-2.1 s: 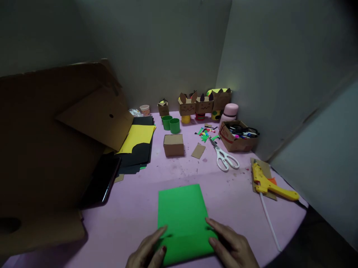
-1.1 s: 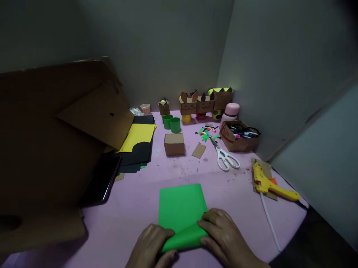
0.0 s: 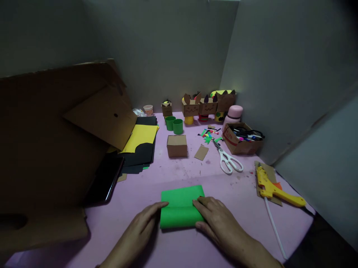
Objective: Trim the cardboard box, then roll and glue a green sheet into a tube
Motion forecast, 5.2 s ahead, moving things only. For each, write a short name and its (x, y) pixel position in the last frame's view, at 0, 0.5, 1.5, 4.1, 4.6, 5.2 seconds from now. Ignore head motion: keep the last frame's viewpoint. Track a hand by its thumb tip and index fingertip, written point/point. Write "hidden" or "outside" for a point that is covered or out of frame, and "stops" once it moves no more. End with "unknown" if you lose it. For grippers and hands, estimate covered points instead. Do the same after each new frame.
green paper sheet: (182, 209) (182, 207) (182, 204) (191, 170) (200, 169) (204, 166)
left hand: (158, 215)/(169, 204) (161, 208)/(165, 211) (158, 205)/(161, 208) (186, 194)/(183, 186) (220, 189)/(196, 169) (210, 187)/(177, 167)
right hand: (199, 223)/(191, 204) (203, 196)/(195, 190) (204, 196)/(196, 187) (207, 174)/(202, 176) (212, 180)/(208, 175) (216, 175)/(214, 172)

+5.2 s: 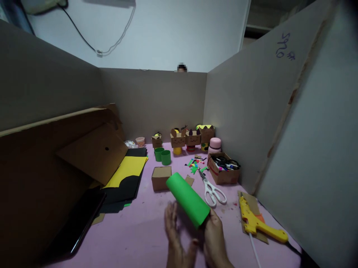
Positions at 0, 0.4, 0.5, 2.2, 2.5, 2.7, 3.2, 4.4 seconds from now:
green paper sheet: (189, 199) (180, 219) (181, 219) (169, 219) (173, 212) (173, 217) (163, 231) (169, 230)
left hand: (191, 224)/(162, 202) (155, 199)/(167, 203) (159, 204)/(168, 209) unknown
right hand: (199, 209)/(199, 206) (189, 217)/(188, 218) (188, 217)/(187, 218) (181, 229)/(182, 227) (190, 219)/(185, 225) (191, 209)/(195, 231) (187, 217)/(186, 228) (182, 224)/(181, 226)

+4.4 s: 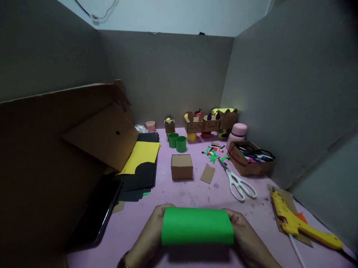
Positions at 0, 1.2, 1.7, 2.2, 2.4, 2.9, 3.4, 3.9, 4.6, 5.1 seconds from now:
right hand: (213, 220)/(210, 222) (212, 220)/(205, 220) (212, 216)/(203, 220) (210, 222)/(203, 222) (211, 221)/(204, 218) (211, 220)/(205, 219) (214, 225)/(211, 223) (212, 217)/(209, 210) (213, 216)/(206, 217) (209, 224)/(203, 221)

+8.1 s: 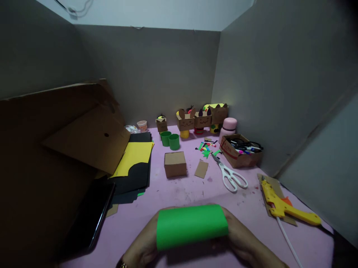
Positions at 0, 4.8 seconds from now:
green paper sheet: (192, 226) (190, 218)
right hand: (206, 223)/(200, 218) (208, 206)/(205, 219)

